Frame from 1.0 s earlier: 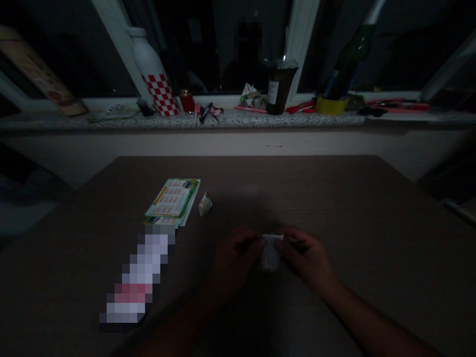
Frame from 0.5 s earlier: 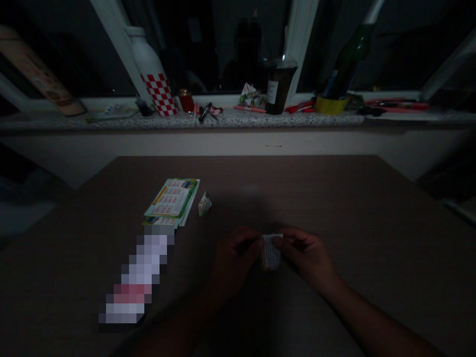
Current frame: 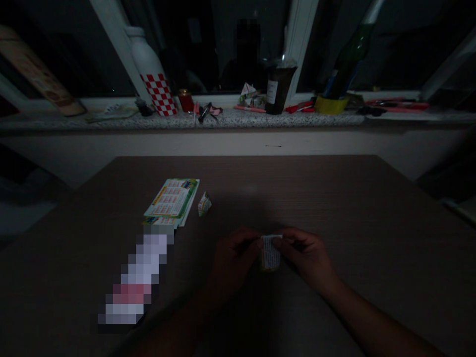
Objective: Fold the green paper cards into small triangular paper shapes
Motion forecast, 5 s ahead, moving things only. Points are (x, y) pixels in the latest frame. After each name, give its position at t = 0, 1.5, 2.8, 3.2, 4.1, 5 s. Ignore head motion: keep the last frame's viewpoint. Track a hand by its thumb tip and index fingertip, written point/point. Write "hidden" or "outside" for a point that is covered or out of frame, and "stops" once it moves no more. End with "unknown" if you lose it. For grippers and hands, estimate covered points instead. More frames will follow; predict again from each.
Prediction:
right hand: (273, 240)/(272, 241) (275, 242)/(272, 247) (280, 244)/(281, 247) (279, 243)/(280, 248) (279, 245)/(278, 249) (285, 252)/(284, 252)

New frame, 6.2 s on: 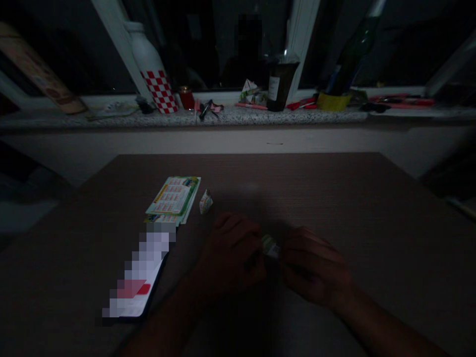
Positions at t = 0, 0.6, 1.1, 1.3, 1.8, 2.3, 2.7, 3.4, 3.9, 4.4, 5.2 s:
small folded green and white paper card: (271, 247) (272, 245) (270, 245) (270, 246) (270, 247) (269, 249) (268, 246) (263, 242) (260, 242) (260, 243) (275, 249)
left hand: (257, 250)/(260, 253) (270, 258)/(273, 258) (268, 255)/(272, 257) (267, 254)/(270, 254) (262, 248)/(266, 249) (260, 245)/(263, 246) (258, 243)/(260, 243) (253, 234)/(253, 236) (252, 233)/(252, 237) (252, 231)/(252, 235) (265, 242)/(266, 245)
right hand: (283, 262)/(280, 266) (280, 260)/(278, 258) (279, 258)/(276, 256) (279, 257)/(276, 252) (281, 253)/(276, 249) (282, 252)/(277, 249) (282, 249)/(278, 248) (279, 245)/(277, 247) (279, 244)/(277, 248) (275, 241)/(274, 246) (278, 249)/(271, 246)

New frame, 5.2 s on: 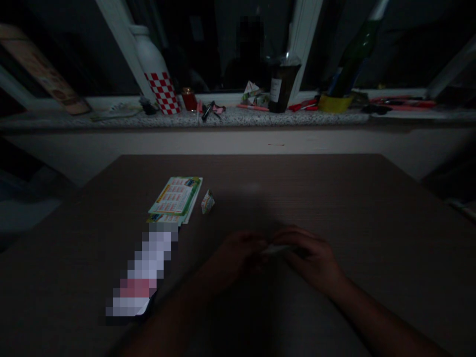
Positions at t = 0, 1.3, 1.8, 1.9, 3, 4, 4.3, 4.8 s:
small folded green and white paper card: (276, 249) (268, 233) (265, 233) (265, 232) (264, 236) (264, 239) (266, 235) (265, 229)
left hand: (267, 242)/(267, 245) (272, 249)/(266, 245) (272, 247)/(264, 249) (274, 246)/(267, 245) (271, 251)/(272, 251) (249, 232)/(250, 233) (238, 226)/(238, 229) (263, 242)/(266, 238)
right hand: (279, 249)/(273, 246) (276, 247)/(280, 253) (275, 245)/(275, 249) (275, 244)/(272, 249) (278, 257)/(275, 261) (283, 257)/(277, 258) (286, 251)/(282, 251) (274, 258)/(267, 248)

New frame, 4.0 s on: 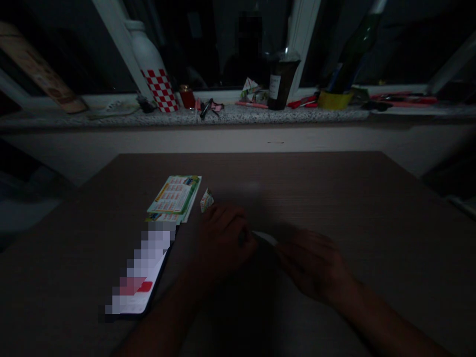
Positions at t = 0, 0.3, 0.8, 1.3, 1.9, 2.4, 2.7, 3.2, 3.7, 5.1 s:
small folded green and white paper card: (263, 237) (266, 233) (264, 227) (269, 239) (275, 245) (273, 240) (272, 236) (274, 234) (271, 235) (276, 254)
left hand: (248, 230)/(249, 232) (237, 225)/(237, 228) (262, 240)/(266, 236) (259, 241)/(260, 241) (268, 250)/(270, 253) (258, 245)/(268, 245) (253, 232)/(256, 234) (263, 235)/(257, 223) (260, 239)/(262, 239) (272, 258)/(274, 265)
right hand: (283, 255)/(276, 256) (286, 249)/(281, 249) (273, 256)/(266, 246) (285, 241)/(280, 238) (281, 249)/(275, 246) (291, 235)/(295, 242) (293, 227)/(289, 226) (283, 229)/(278, 230) (283, 229)/(278, 227) (281, 259)/(278, 259)

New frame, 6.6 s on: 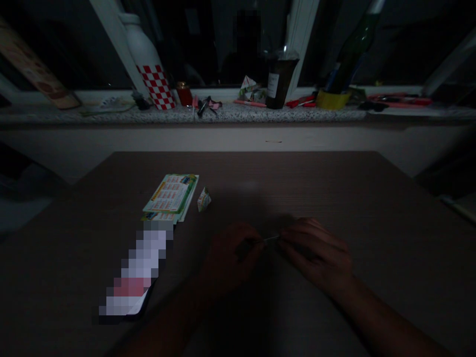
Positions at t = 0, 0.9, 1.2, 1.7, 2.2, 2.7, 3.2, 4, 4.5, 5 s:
small folded green and white paper card: (271, 240) (270, 240) (267, 247) (267, 254) (264, 256) (265, 253) (266, 250) stops
left hand: (260, 244)/(261, 245) (262, 253)/(272, 233) (250, 244)/(273, 232) (251, 244)/(271, 232) (251, 264)/(258, 265) (251, 271)/(262, 271) (256, 263)/(259, 266) (260, 250)/(256, 249) stops
right hand: (284, 245)/(279, 238) (282, 251)/(282, 254) (282, 260)/(280, 265) (280, 266)/(279, 274) (284, 263)/(277, 273) (272, 263)/(264, 256) (274, 262)/(262, 253) (269, 257)/(266, 248) (273, 260)/(267, 248) (274, 261)/(260, 248)

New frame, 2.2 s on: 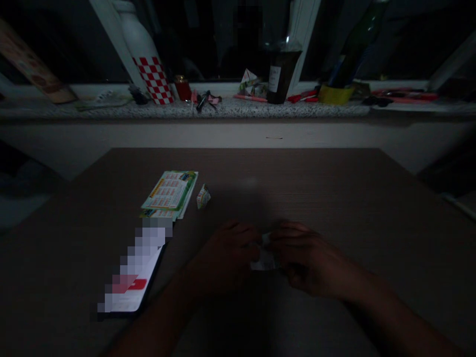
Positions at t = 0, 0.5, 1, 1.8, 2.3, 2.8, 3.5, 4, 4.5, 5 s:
small folded green and white paper card: (264, 254) (265, 251) (266, 248) (268, 244) (268, 244) (268, 246) (266, 246) (267, 246) (265, 244) (261, 245)
left hand: (251, 262)/(258, 263) (251, 268)/(262, 269) (256, 260)/(259, 264) (260, 248)/(256, 246) (260, 247)/(256, 246) (257, 248)/(256, 245) (257, 248)/(255, 246) (259, 248)/(255, 246) (264, 253)/(252, 246) (243, 250)/(241, 248)
right hand: (285, 261)/(277, 271) (272, 260)/(264, 253) (274, 260)/(262, 251) (269, 254)/(266, 245) (273, 257)/(267, 246) (274, 258)/(260, 245) (266, 248)/(261, 244) (273, 259)/(258, 245) stops

